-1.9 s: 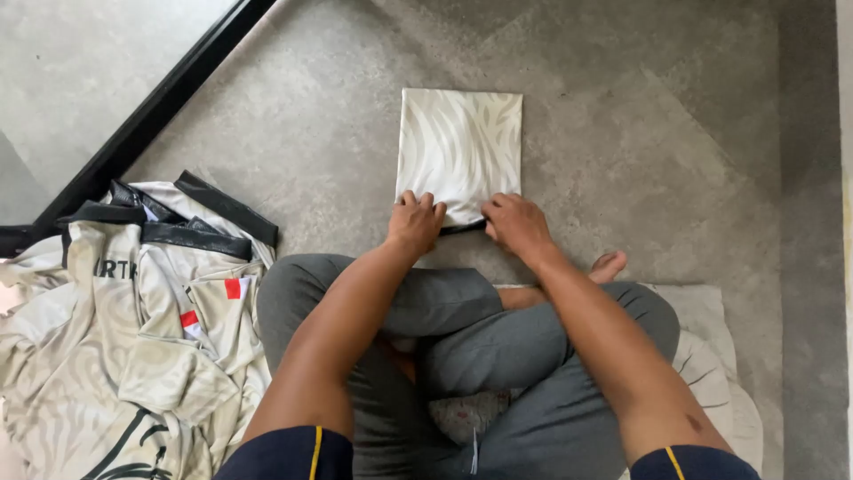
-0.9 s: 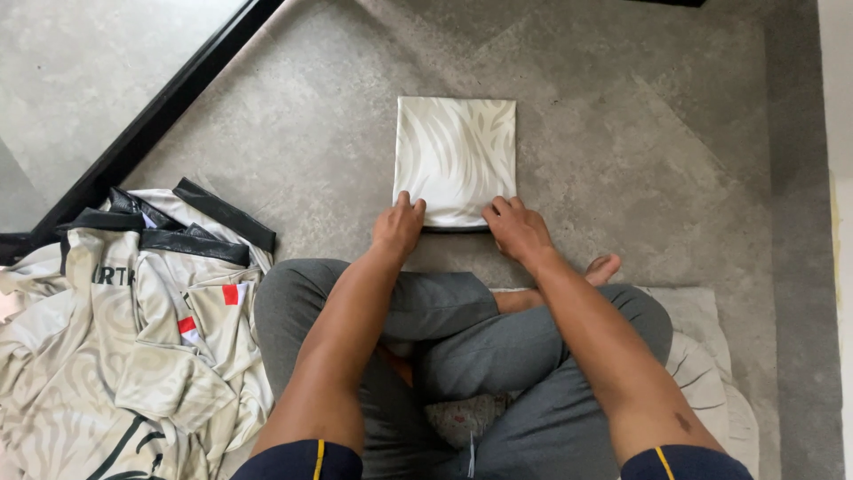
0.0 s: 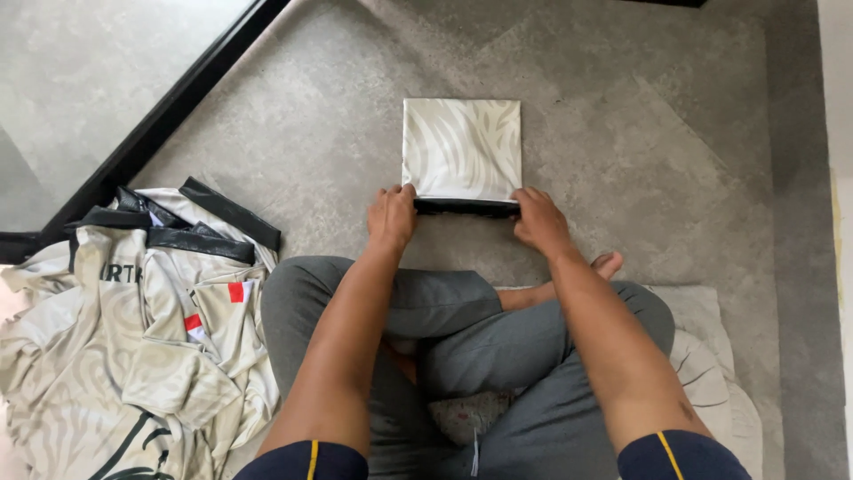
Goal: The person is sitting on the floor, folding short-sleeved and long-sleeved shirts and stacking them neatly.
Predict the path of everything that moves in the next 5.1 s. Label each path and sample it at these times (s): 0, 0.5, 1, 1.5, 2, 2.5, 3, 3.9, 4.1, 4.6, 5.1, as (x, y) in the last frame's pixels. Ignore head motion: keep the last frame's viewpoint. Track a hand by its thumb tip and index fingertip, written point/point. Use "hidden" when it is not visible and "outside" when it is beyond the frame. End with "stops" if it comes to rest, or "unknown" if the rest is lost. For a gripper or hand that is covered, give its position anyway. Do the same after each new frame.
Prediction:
folded cream polo shirt with dark collar: (461, 157) (470, 182) (477, 224) (471, 220) (468, 214) (468, 214) (468, 216) (470, 214) (469, 213) (468, 207) (469, 192)
left hand: (410, 209)/(408, 200) (414, 178)/(407, 179) (409, 164)/(416, 175) (430, 160)/(417, 161) (417, 190)/(402, 171) (422, 203)/(407, 192) (420, 168)/(411, 168) (415, 158)/(412, 161) (416, 157)/(411, 161) (412, 153)/(407, 159) (446, 151)/(430, 137)
right hand: (521, 225)/(513, 201) (531, 194)/(532, 186) (543, 185)/(537, 186) (530, 177)/(525, 179) (521, 201)/(541, 179) (515, 209)/(529, 204) (521, 181)/(527, 181) (528, 173)/(530, 171) (524, 174)/(529, 171) (525, 168)/(524, 160) (496, 149)/(510, 126)

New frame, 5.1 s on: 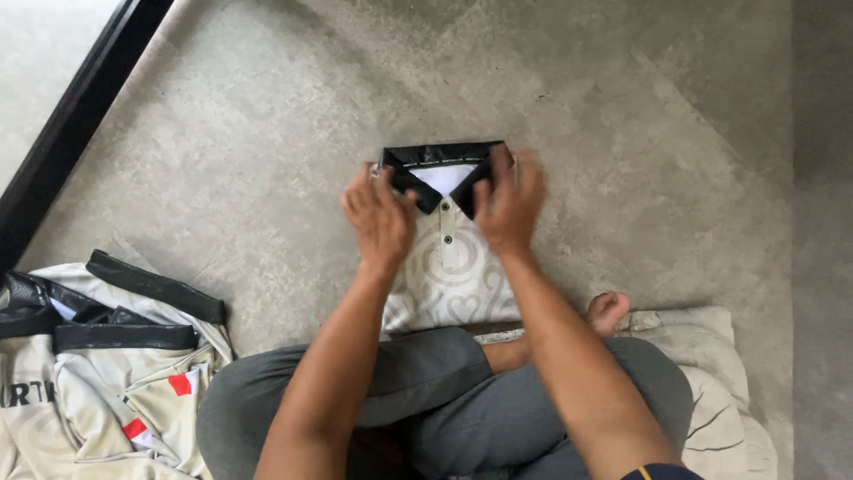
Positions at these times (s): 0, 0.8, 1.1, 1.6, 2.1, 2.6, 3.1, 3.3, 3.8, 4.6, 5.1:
folded cream polo shirt with dark collar: (448, 240) (448, 242) (449, 241) (448, 237) (448, 231) (453, 227) (458, 220) (488, 221) (765, 387) outside outside
left hand: (413, 188)/(391, 168) (442, 220)/(402, 174) (435, 215)/(384, 174) (389, 185)/(366, 189) (381, 176)/(369, 176) (385, 158)/(382, 174) (367, 158)/(386, 184) (385, 174)/(393, 211) (677, 335)/(652, 345) outside outside
right hand: (477, 183)/(493, 147) (462, 208)/(489, 168) (487, 207)/(515, 167) (496, 175)/(516, 174) (501, 156)/(521, 159) (516, 148)/(518, 170) (553, 149)/(541, 178) (599, 163)/(585, 189) outside outside outside

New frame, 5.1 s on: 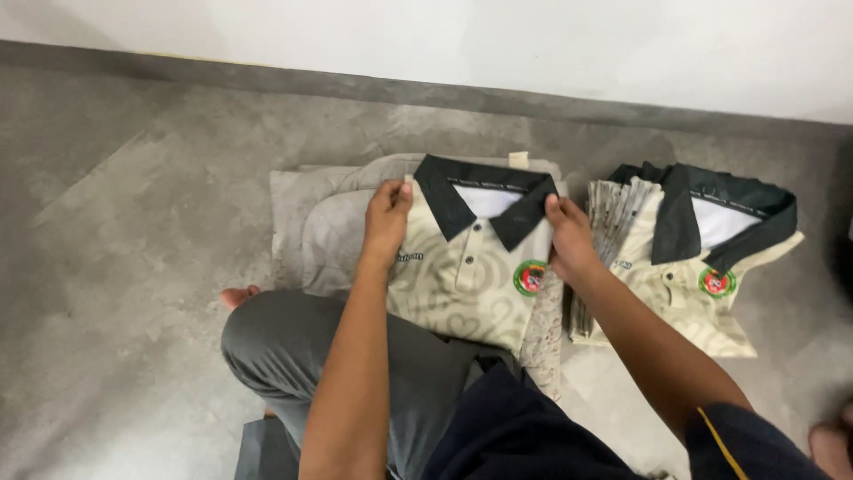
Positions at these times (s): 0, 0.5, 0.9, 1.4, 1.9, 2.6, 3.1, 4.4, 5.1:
folded cream polo shirt with dark collar: (472, 256) (481, 249) (476, 246) (474, 249) (480, 258) (513, 247) (513, 247) hidden hidden
left hand: (405, 184)/(410, 185) (427, 246)/(413, 235) (423, 299)/(404, 252) (406, 291)/(392, 256) (422, 291)/(395, 262) (519, 250)/(493, 193) (507, 230)/(466, 185) outside outside
right hand: (554, 194)/(546, 210) (559, 186)/(553, 197) (516, 298)/(526, 271) (514, 313)/(520, 305) (543, 282)/(550, 282) (536, 223)/(551, 182) (532, 223)/(542, 183) outside outside

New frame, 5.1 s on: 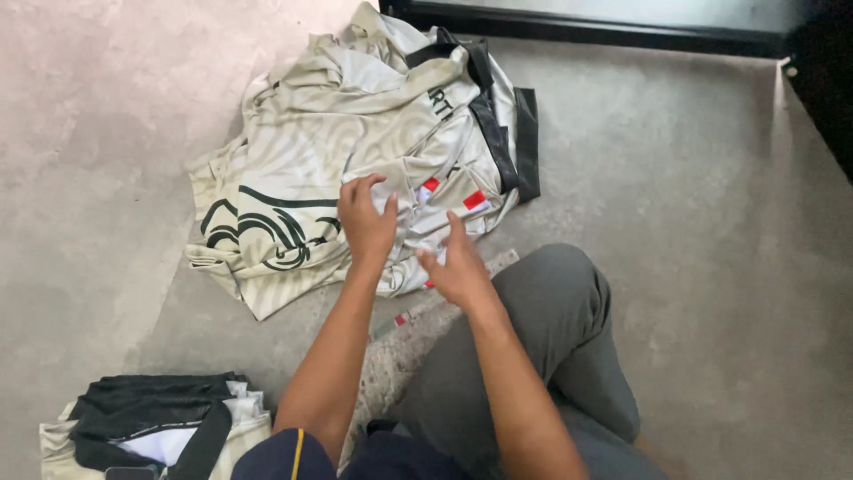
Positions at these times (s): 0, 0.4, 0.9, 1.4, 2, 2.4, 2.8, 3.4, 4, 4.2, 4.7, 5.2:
cream long-sleeved KARTIKA 05 shirt: (340, 171) (341, 170) (355, 186) (350, 191) (373, 208) (396, 197) (469, 166) (719, 289) (691, 300) (695, 306) (687, 304) (729, 346)
left hand: (396, 199)/(384, 179) (379, 195)/(352, 172) (462, 307)/(459, 297) (371, 250)/(372, 236) (347, 344)/(343, 326) (335, 342)/(342, 326) (444, 243)/(443, 235) (704, 295)/(702, 277) (585, 304)/(581, 274) (645, 313)/(671, 287) (665, 307)/(705, 260) (669, 300)/(717, 274)
right hand: (423, 255)/(452, 216) (414, 253)/(444, 212) (455, 243)/(467, 208) (459, 272)/(440, 257) (497, 272)/(499, 230) (568, 235)/(559, 190) (725, 248)/(721, 208) outside (821, 450)/outside (812, 416)/(851, 403) (809, 393)/(828, 382) (807, 420)/(852, 449)

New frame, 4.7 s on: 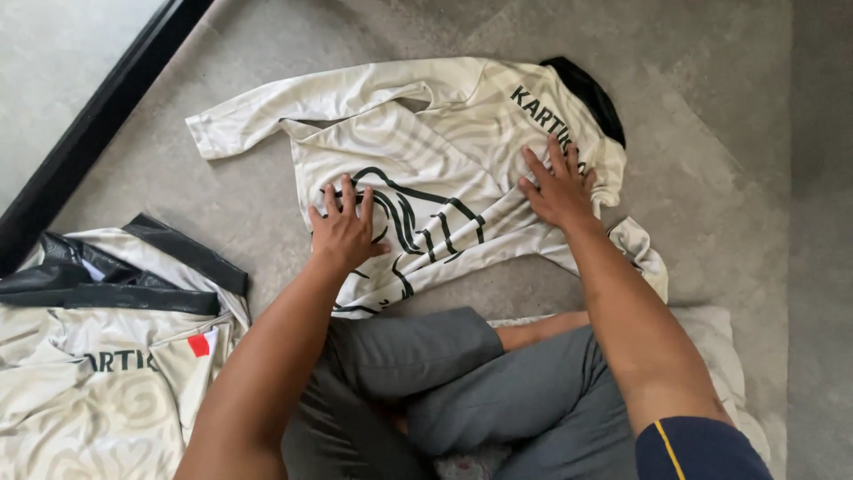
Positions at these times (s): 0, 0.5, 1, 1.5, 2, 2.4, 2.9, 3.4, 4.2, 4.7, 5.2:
cream long-sleeved KARTIKA 05 shirt: (440, 187) (492, 176) (502, 184) (521, 201) (512, 197) (529, 206) (519, 204) (501, 186) (503, 191) (495, 200) (498, 199)
left hand: (387, 248)/(365, 188) (384, 239)/(383, 187) (404, 251)/(401, 190) (424, 312)/(416, 290) (405, 281)/(402, 276) (405, 276)/(399, 267) (353, 271)/(357, 255) (329, 249)/(327, 224) (324, 218)/(319, 214) (323, 267)/(320, 260) (328, 226)/(326, 228)
right hand: (523, 178)/(528, 152) (550, 188)/(597, 162) (614, 238)/(621, 205) (637, 277)/(679, 236) (655, 278)/(661, 251) (706, 292)/(698, 272) (704, 257)/(703, 246) (628, 251)/(649, 218) (671, 234)/(657, 233) (637, 256)/(635, 246) (619, 288)/(659, 227)

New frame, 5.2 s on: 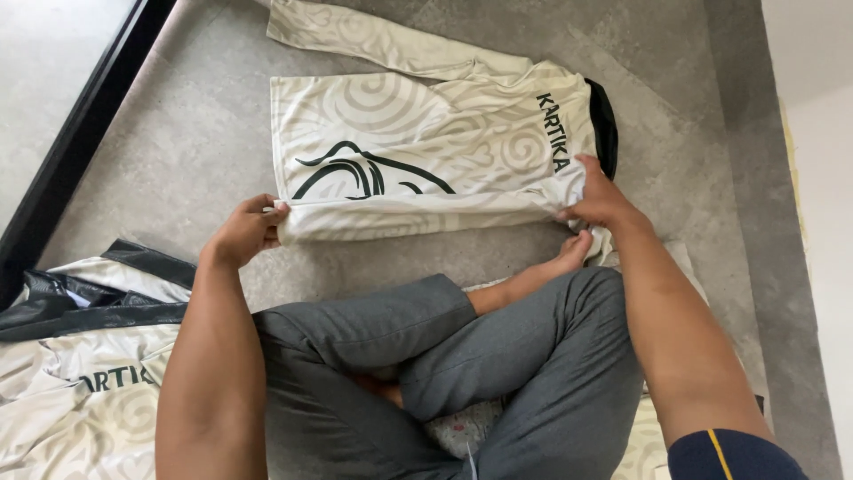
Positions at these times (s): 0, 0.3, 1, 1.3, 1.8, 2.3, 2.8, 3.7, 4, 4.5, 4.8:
cream long-sleeved KARTIKA 05 shirt: (433, 153) (435, 154) (431, 170) (434, 167) (430, 167) (429, 165) (430, 164) (430, 159) (432, 167) stops
left hand: (287, 203)/(287, 208) (301, 228)/(299, 225) (295, 226)/(291, 224) (298, 215)/(281, 210) (295, 238)/(269, 205) (293, 239)/(278, 214) (299, 247)/(273, 222) (272, 242)/(262, 237) (285, 258)/(276, 253) (280, 271)/(274, 265) (284, 279)/(279, 273)
right hand: (556, 215)/(580, 155) (582, 177)/(577, 165) (567, 188)/(581, 162) (577, 164)/(614, 128) (592, 184)/(613, 148) (583, 183)/(587, 164) (601, 203)/(628, 178) (601, 192)/(600, 191) (602, 204)/(605, 200) (611, 215)/(614, 208) (603, 220)/(607, 205)

